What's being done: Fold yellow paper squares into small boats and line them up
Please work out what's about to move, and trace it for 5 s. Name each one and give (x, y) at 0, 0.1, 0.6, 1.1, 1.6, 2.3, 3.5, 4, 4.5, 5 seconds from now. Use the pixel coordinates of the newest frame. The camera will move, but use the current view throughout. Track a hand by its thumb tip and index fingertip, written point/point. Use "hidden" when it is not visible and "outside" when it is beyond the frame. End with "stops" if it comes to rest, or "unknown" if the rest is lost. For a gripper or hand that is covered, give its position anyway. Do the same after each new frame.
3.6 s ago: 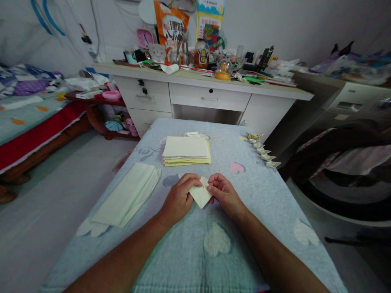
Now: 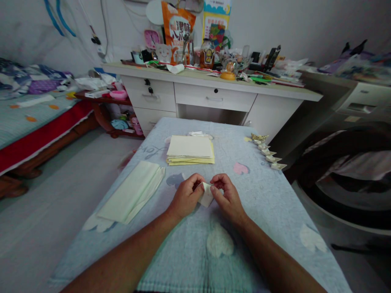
folded pale yellow paper: (206, 195) (206, 194) (205, 196) (204, 196) (205, 196) (205, 196) (208, 183) (208, 185) (209, 190) (207, 189)
left hand: (207, 185)/(205, 188) (207, 186)/(206, 188) (205, 186)/(203, 187) (202, 183)/(206, 185) (205, 185)/(203, 188) (206, 185)/(204, 188) (202, 183)/(202, 184) (206, 194)/(206, 198) (211, 204)/(210, 205) (210, 204)/(213, 203)
right hand: (213, 189)/(213, 183) (212, 187)/(211, 184) (207, 192)/(208, 196) (206, 192)/(208, 196) (207, 192)/(209, 195) (208, 189)/(210, 194) (215, 184)/(214, 186) (223, 187)/(218, 188) (220, 186)/(216, 185) (213, 185)/(220, 171)

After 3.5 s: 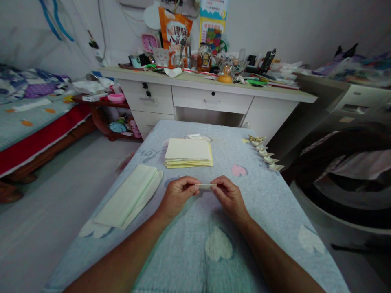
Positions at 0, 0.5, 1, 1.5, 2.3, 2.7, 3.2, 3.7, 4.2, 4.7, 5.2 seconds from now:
folded pale yellow paper: (206, 186) (206, 187) (207, 193) stops
left hand: (200, 186)/(200, 187) (204, 197)/(204, 201) (210, 206)/(208, 208) (208, 207)/(211, 206) (210, 207)/(212, 207) (211, 208)/(212, 206) (212, 209)/(210, 210) (206, 203)/(208, 205) (200, 194)/(199, 192) (199, 190)/(196, 189) (198, 191)/(197, 190)
right hand: (213, 187)/(212, 189) (221, 189)/(215, 190) (218, 189)/(214, 187) (211, 188)/(218, 173) (216, 181)/(219, 172) (212, 184)/(217, 169) (218, 191)/(214, 178) (208, 196)/(205, 191) (202, 205)/(205, 190) (202, 204)/(203, 187) (203, 204)/(204, 184)

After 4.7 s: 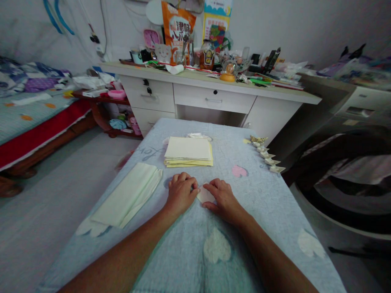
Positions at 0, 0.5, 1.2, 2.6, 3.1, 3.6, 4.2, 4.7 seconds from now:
left hand: (198, 190)/(196, 189) (198, 191)/(197, 190) (196, 194)/(207, 190) (204, 200)/(206, 200) (202, 195)/(200, 197) (199, 194)/(198, 198) (199, 192)/(197, 195) (197, 193)/(195, 197)
right hand: (201, 205)/(203, 187) (202, 204)/(204, 184) (208, 201)/(210, 181) (214, 198)/(209, 200) (213, 195)/(214, 197) (213, 193)/(215, 197) stops

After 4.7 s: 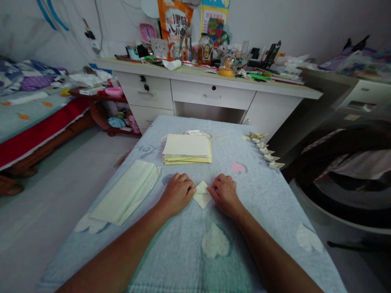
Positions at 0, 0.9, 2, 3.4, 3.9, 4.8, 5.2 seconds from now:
folded pale yellow paper: (203, 195) (202, 194) (201, 195) (202, 193) (202, 181) (203, 187) (204, 190)
left hand: (195, 190)/(193, 194) (194, 188)/(191, 191) (195, 189)/(204, 185) (195, 189)/(200, 175) (200, 186)/(197, 184) (197, 185)/(195, 185) (194, 193)/(198, 193)
right hand: (209, 188)/(211, 191) (209, 186)/(212, 190) (199, 188)/(208, 174) (208, 190)/(210, 189) (205, 189)/(207, 183) (208, 191)/(207, 185) (211, 194)/(206, 191)

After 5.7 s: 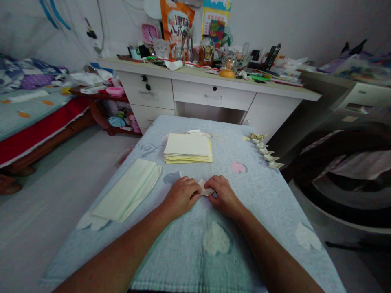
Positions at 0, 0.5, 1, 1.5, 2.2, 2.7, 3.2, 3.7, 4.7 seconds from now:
left hand: (199, 195)/(199, 197) (199, 189)/(197, 194) (198, 188)/(194, 193) (197, 188)/(193, 192) (197, 189)/(205, 183) (200, 191)/(205, 183) (198, 191)/(205, 183) (199, 190)/(205, 183) (191, 194)/(205, 186)
right hand: (211, 195)/(205, 191) (210, 187)/(209, 189) (209, 186)/(212, 188) (209, 185)/(213, 188) (209, 185)/(213, 185) (203, 187)/(212, 179) (212, 186)/(217, 176) (206, 185)/(211, 176) (206, 192)/(204, 184)

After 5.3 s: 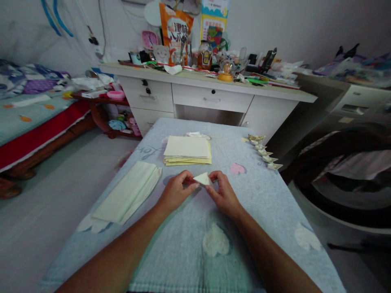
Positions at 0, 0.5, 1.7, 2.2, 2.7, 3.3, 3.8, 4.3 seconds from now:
folded pale yellow paper: (202, 179) (201, 184) (202, 187) stops
left hand: (198, 184)/(194, 183) (202, 188)/(201, 183) (200, 187)/(201, 181) (200, 186)/(203, 182) (203, 190)/(199, 172) (207, 195)/(203, 194) (207, 193)/(203, 194) (206, 190)/(206, 189)
right hand: (208, 186)/(209, 179) (202, 192)/(203, 184) (208, 190)/(205, 186) (211, 192)/(206, 187) (205, 187)/(205, 190) (207, 186)/(206, 191) (205, 188)/(205, 190) (205, 188)/(208, 195)

